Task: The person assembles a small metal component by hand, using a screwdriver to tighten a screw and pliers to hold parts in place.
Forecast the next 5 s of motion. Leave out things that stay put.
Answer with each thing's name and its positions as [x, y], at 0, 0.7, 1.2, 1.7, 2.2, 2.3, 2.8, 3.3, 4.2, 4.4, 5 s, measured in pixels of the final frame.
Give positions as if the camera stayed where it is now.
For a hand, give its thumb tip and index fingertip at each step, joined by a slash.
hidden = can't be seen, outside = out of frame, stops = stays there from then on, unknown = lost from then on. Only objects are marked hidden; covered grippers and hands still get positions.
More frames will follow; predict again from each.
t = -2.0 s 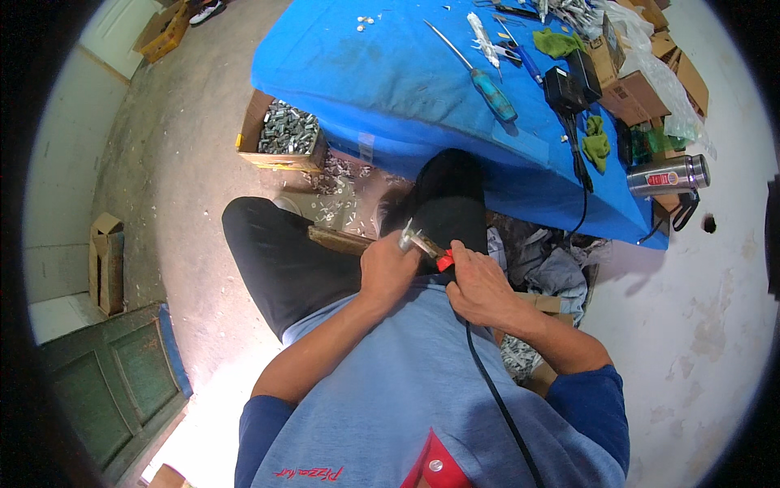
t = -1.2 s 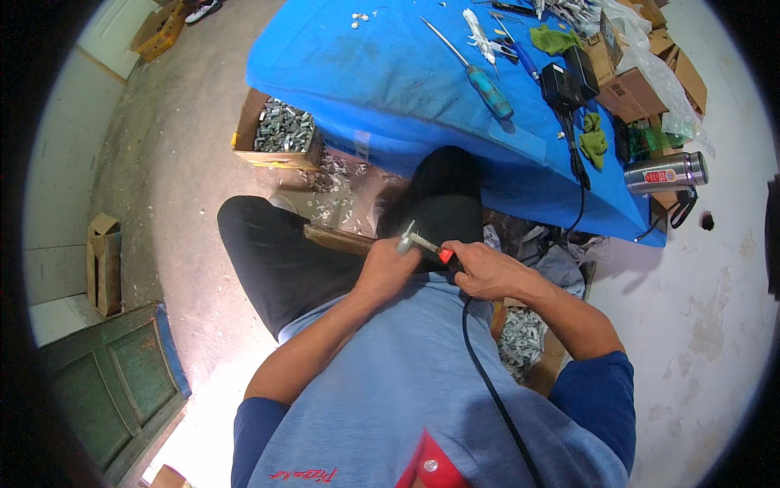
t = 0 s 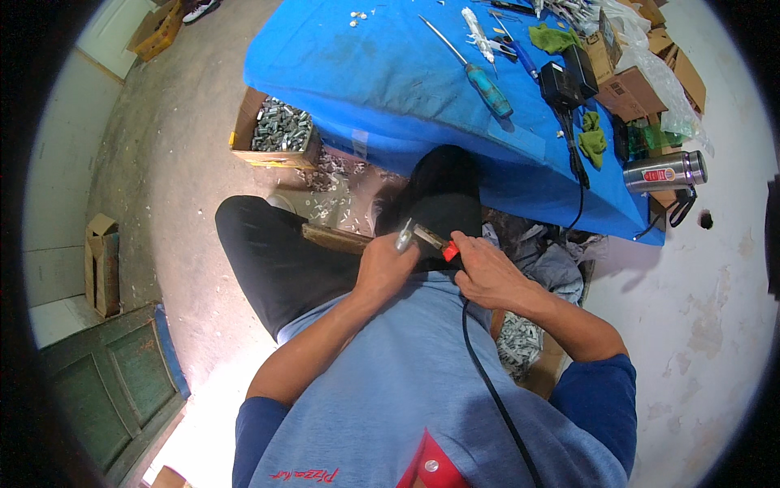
red and black pliers: [450, 250] [453, 255] [455, 278] [455, 246] [452, 264] [452, 263] [463, 259] [461, 249] [436, 240] [444, 236] [448, 241]
small silver metal component: [403, 238] [412, 254] [410, 267] [408, 257] [409, 255] [409, 256] [412, 258] [407, 252] [414, 257] [419, 256] [423, 264]
left hand: [413, 245]/[407, 250] [426, 263]/[420, 267] [422, 265]/[413, 270] [421, 245]/[406, 259] [419, 256]/[412, 257] [419, 259]/[411, 255] [419, 261]/[408, 261] [421, 250]/[408, 259] [431, 265]/[428, 271] [435, 266]/[427, 275] [444, 276]/[435, 284]
right hand: [463, 271]/[458, 233] [468, 270]/[453, 238] [468, 302]/[448, 292] [469, 273]/[449, 243] [466, 281]/[455, 236] [467, 280]/[457, 235] [484, 263]/[466, 227] [456, 271]/[453, 235] [422, 259]/[419, 225] [429, 260]/[423, 225] [436, 266]/[425, 234]

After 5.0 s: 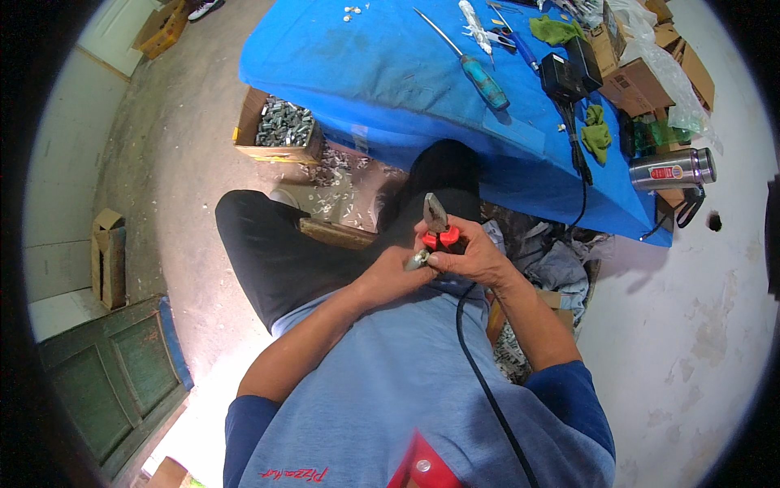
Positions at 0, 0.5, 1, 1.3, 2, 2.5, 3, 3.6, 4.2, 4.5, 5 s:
red and black pliers: [441, 237] [457, 222] [437, 285] [444, 274] [451, 270] [454, 269] [453, 275] [449, 277] [442, 273] stops
small silver metal component: [417, 260] [406, 246] [392, 237] [393, 237] [401, 245] [408, 248] [408, 247] [408, 245] stops
left hand: [437, 273]/[429, 281] [425, 251]/[421, 264] [415, 238]/[406, 257] [418, 241]/[407, 259] [416, 251]/[417, 255] [418, 257]/[416, 255] [422, 255]/[421, 255] [420, 255]/[418, 253] [410, 249]/[402, 244] stops
right hand: [428, 263]/[418, 229] [450, 241]/[438, 217] [448, 315]/[421, 289] [461, 302]/[437, 284] [471, 293]/[450, 289] [476, 286]/[457, 287] [472, 299]/[455, 296] [464, 304]/[451, 300] [455, 296]/[444, 295] stops

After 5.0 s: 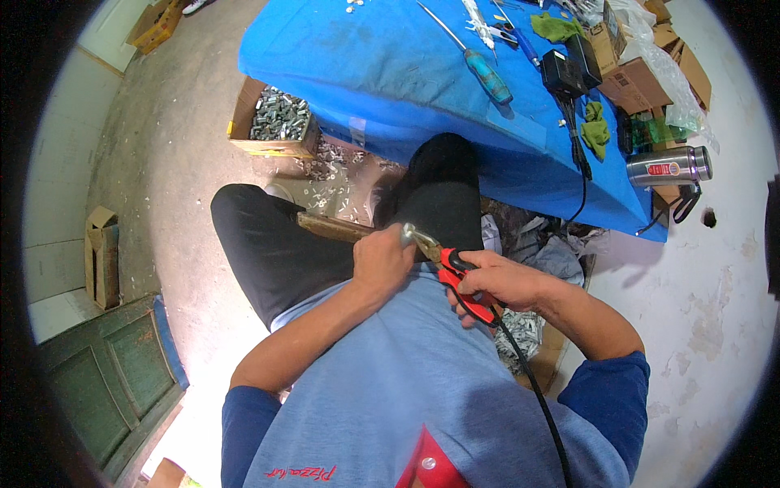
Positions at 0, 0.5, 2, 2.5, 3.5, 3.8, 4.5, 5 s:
red and black pliers: [448, 265] [451, 262] [407, 208] [431, 208] [436, 263] stops
right hand: [462, 289]/[450, 284] [456, 290]/[456, 286] [406, 238]/[400, 220] [437, 241]/[416, 219] [453, 281]/[433, 278] [453, 281]/[433, 281] [449, 280]/[433, 278] [444, 280]/[428, 281]

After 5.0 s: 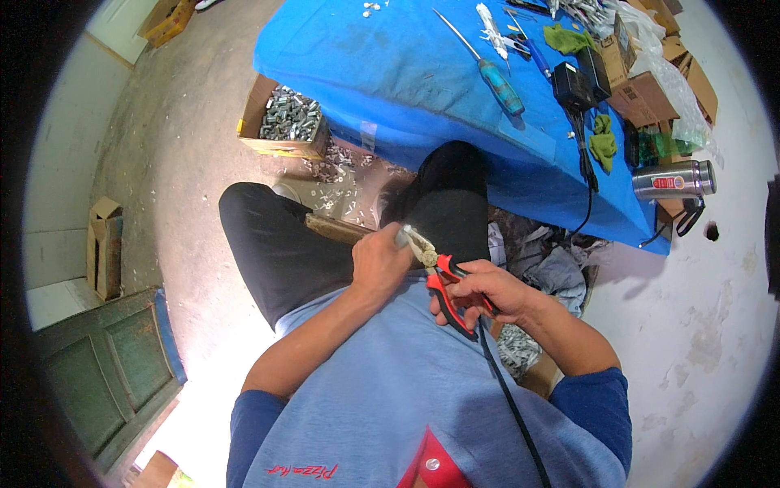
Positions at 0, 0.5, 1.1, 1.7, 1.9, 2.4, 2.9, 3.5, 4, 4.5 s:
red and black pliers: [440, 271] [443, 269] [438, 271] [471, 238] [484, 227] [449, 268] [440, 267] stops
left hand: [413, 237]/[401, 235] [414, 231]/[400, 236] [412, 227]/[397, 241] [414, 236]/[399, 245] [415, 236]/[402, 251] [424, 238]/[414, 253] [416, 234]/[407, 249] [418, 233]/[405, 247] [415, 235]/[406, 239] [412, 236]/[402, 235]
right hand: [451, 286]/[435, 287] [454, 284]/[436, 285] [448, 294]/[441, 271] [472, 261]/[477, 233] [482, 256]/[471, 242] [467, 299]/[444, 290] [458, 288]/[438, 288] [460, 288]/[440, 286] [462, 281]/[440, 280] [459, 278]/[441, 280]

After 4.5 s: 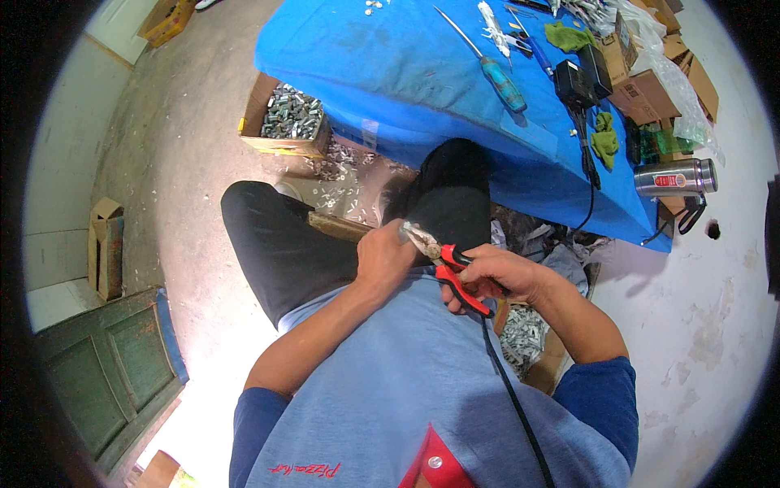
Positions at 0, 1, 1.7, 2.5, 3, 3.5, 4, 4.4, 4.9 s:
red and black pliers: [446, 262] [480, 202] [449, 262] [441, 260] [445, 262] [446, 268] [454, 207] [455, 241] [442, 261]
small silver metal component: [405, 229] [402, 225] [395, 228] [399, 228] [405, 229] [405, 234] [426, 238] [388, 227] [397, 228]
left hand: [415, 234]/[404, 232] [412, 227]/[402, 233] [417, 233]/[411, 245] [414, 234]/[407, 234] [414, 236]/[405, 231] [408, 244]/[400, 237] [430, 244]/[418, 244] [403, 232]/[396, 245] [415, 232]/[410, 237]
right hand: [462, 276]/[444, 278] [479, 233]/[476, 214] [463, 289]/[446, 283] [457, 275]/[438, 277] [459, 275]/[443, 281] [445, 279]/[440, 293] [452, 223]/[458, 210] [462, 268]/[445, 255] [459, 279]/[439, 282]

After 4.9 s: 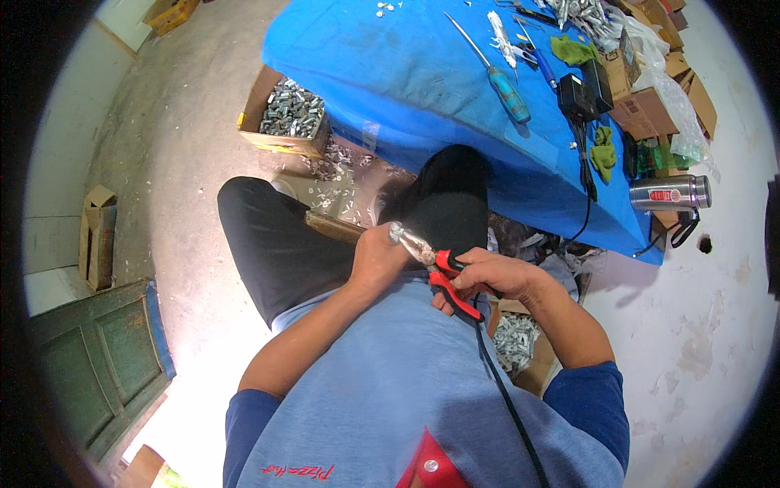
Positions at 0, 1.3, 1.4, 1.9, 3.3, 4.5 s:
red and black pliers: [441, 266] [445, 270] [446, 272] [444, 269] [447, 269] [442, 217]
right hand: [458, 285]/[437, 287] [461, 287]/[442, 293] [461, 289]/[443, 295] [459, 284]/[441, 291] [462, 285]/[443, 293] [443, 251]/[424, 229]

